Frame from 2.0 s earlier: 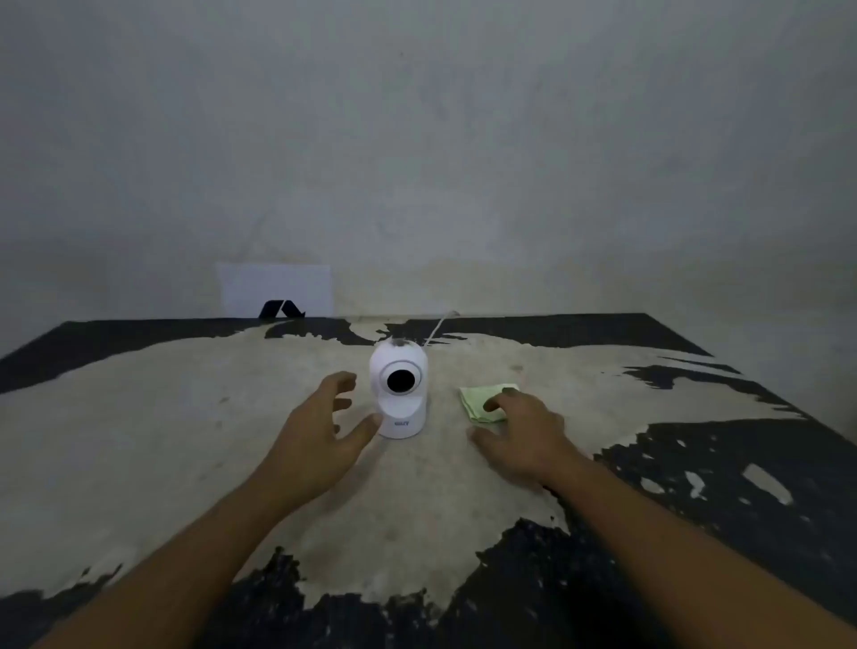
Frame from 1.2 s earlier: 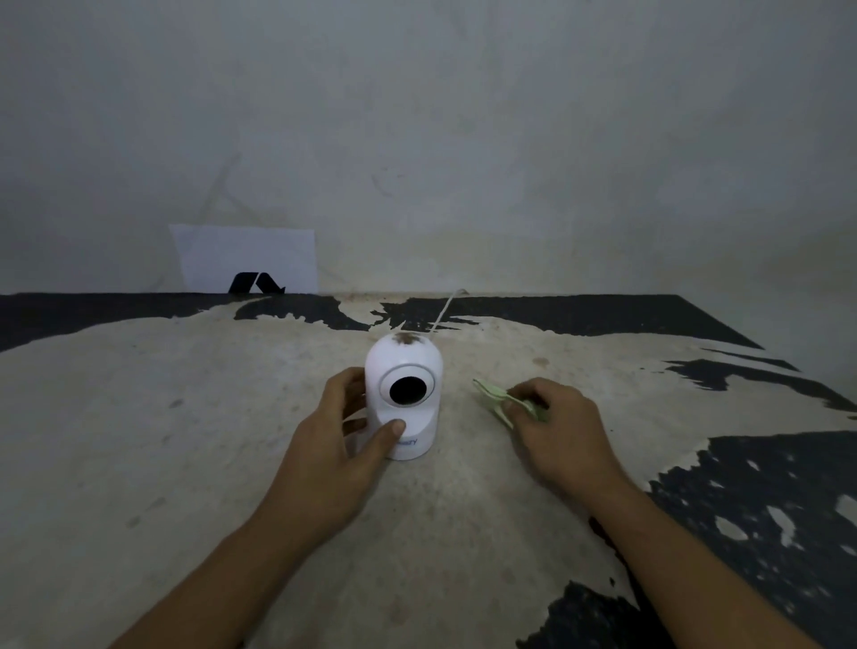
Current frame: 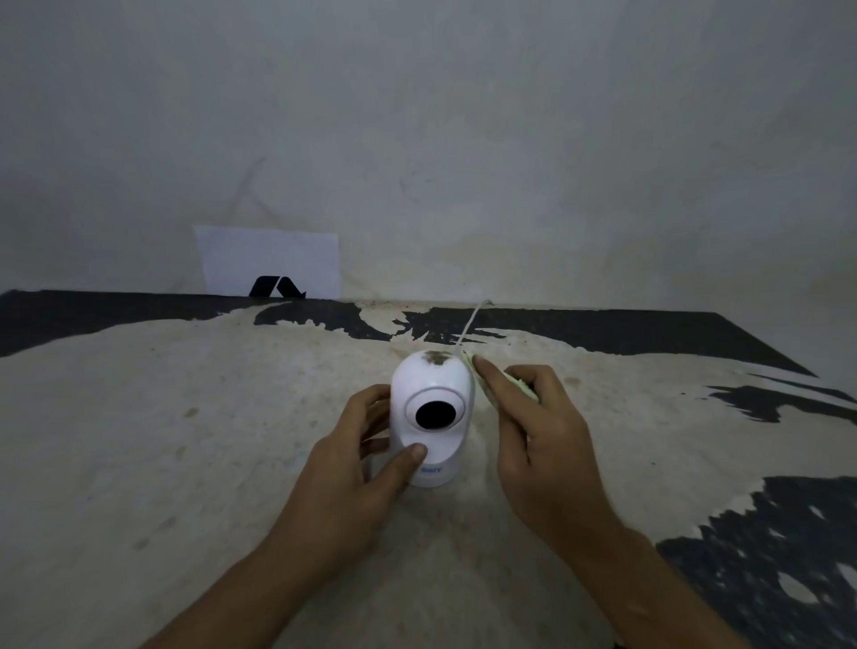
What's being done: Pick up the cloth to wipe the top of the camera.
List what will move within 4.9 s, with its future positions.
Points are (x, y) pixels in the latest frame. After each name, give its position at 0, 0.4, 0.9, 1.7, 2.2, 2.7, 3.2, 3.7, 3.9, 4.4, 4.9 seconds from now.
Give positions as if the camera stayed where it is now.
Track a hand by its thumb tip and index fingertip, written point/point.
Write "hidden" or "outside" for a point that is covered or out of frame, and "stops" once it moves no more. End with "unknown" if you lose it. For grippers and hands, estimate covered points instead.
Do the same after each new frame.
light green cloth: (506, 379) (514, 380) (511, 382) (476, 385) (484, 465) (499, 402) (480, 400) (492, 463) (491, 456) (450, 494) (466, 477)
left hand: (429, 453)/(410, 388) (430, 452)/(409, 382) (432, 452)/(412, 385) (433, 453)/(412, 388) (435, 455)/(417, 390) (432, 453)/(411, 388) (434, 454)/(411, 390) (431, 456)/(409, 388) (427, 454)/(409, 388) (413, 443)/(409, 390) (414, 443)/(408, 389)
right hand: (506, 402)/(486, 354) (508, 405)/(488, 357) (501, 406)/(479, 355) (483, 411)/(469, 377) (475, 444)/(467, 437) (491, 409)/(483, 378) (476, 416)/(473, 389) (462, 460)/(458, 442) (468, 445)/(467, 430) (429, 488)/(427, 478) (444, 481)/(444, 473)

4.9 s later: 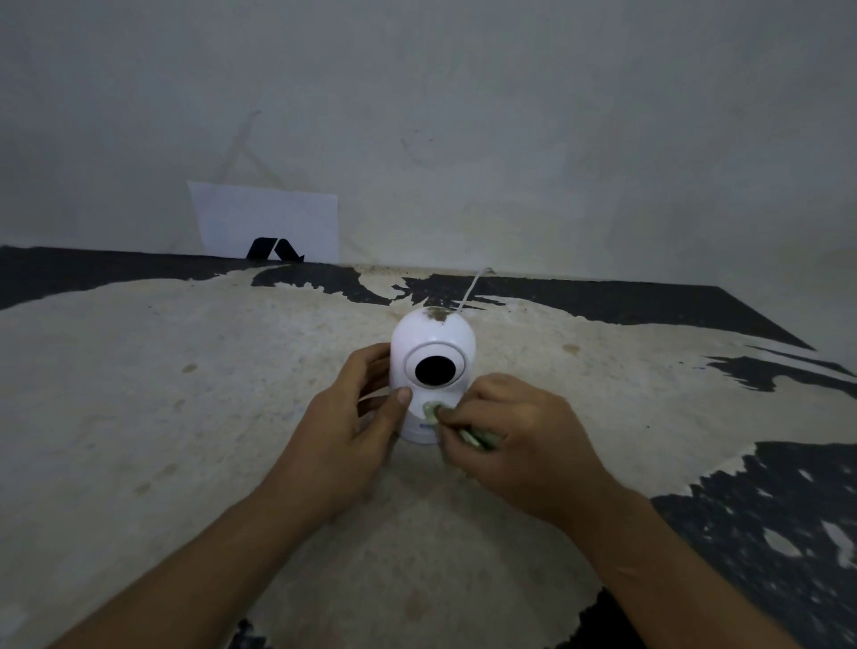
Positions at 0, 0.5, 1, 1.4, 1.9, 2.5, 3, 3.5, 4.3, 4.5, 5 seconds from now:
light green cloth: (463, 432) (474, 328) (481, 326) (457, 325) (462, 321) (479, 326) (470, 316) (469, 326) (461, 324) (435, 347) (453, 330)
right hand: (441, 435)/(441, 428) (471, 338)/(448, 321) (490, 348)/(470, 316) (483, 339)/(468, 309) (472, 331)/(464, 311) (487, 314)/(470, 311) (482, 314)/(462, 306) (481, 330)/(469, 320) (476, 328)/(465, 305) (461, 352)/(444, 326) (462, 349)/(455, 320)

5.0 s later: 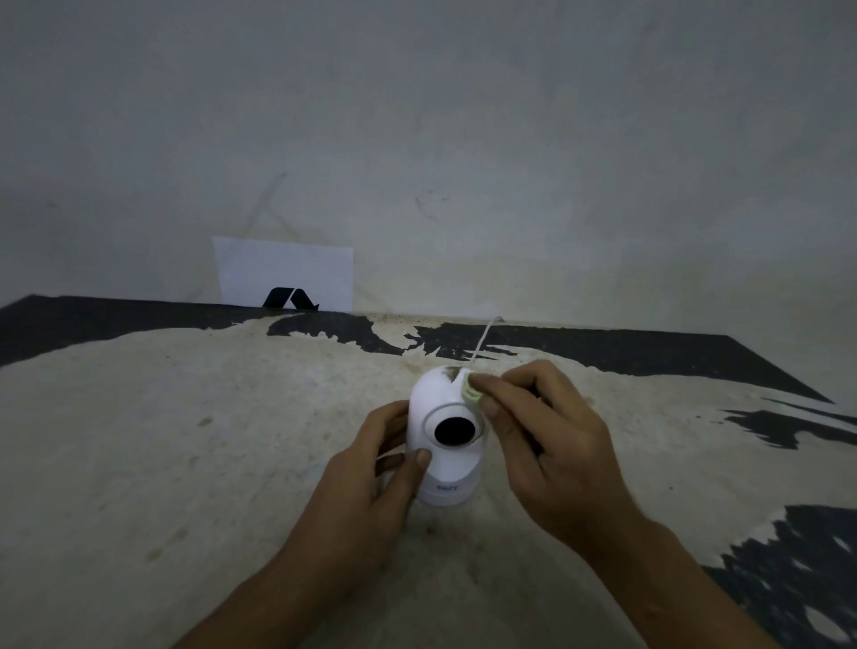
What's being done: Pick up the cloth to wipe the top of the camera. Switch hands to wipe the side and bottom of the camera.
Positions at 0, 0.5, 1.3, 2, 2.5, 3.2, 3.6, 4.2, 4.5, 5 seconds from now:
light green cloth: (473, 391) (443, 427) (427, 429) (458, 389) (397, 378) (401, 388) (463, 373) (463, 360) (434, 362) (442, 358)
left hand: (435, 457)/(429, 404) (438, 460)/(434, 404) (426, 435)/(421, 393) (437, 403)/(453, 372) (407, 376)/(411, 361) (410, 368)/(420, 362) (463, 367)/(472, 352) (465, 351)/(466, 335) (433, 349)/(431, 342) (445, 343)/(434, 330)
right hand: (483, 411)/(474, 379) (458, 439)/(446, 413) (446, 433)/(444, 387) (449, 455)/(481, 363) (445, 447)/(471, 365) (447, 447)/(474, 375) (446, 446)/(473, 377) (448, 446)/(474, 373) (445, 447)/(471, 372) (444, 449)/(473, 380)

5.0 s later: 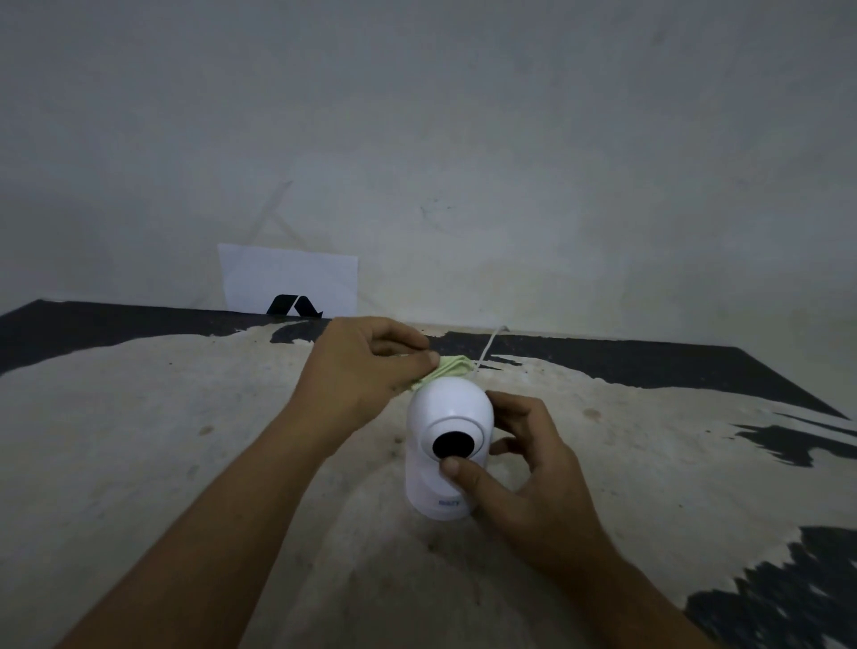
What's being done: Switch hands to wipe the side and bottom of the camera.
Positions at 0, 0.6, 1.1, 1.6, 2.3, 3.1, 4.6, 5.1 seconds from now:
light green cloth: (446, 369) (457, 369) (473, 385) (449, 430) (414, 465) (417, 467) (401, 476) (420, 494)
left hand: (449, 354)/(437, 341) (458, 361)/(443, 346) (471, 381)/(478, 361) (443, 416)/(450, 391) (411, 442)/(411, 431) (415, 452)/(414, 447) (398, 451)/(405, 445) (407, 475)/(411, 461)
right hand: (446, 464)/(477, 393) (446, 464)/(477, 394) (453, 463)/(481, 396) (450, 463)/(481, 397) (456, 463)/(484, 392) (446, 484)/(484, 396) (446, 486)/(484, 395) (496, 432)/(518, 390)

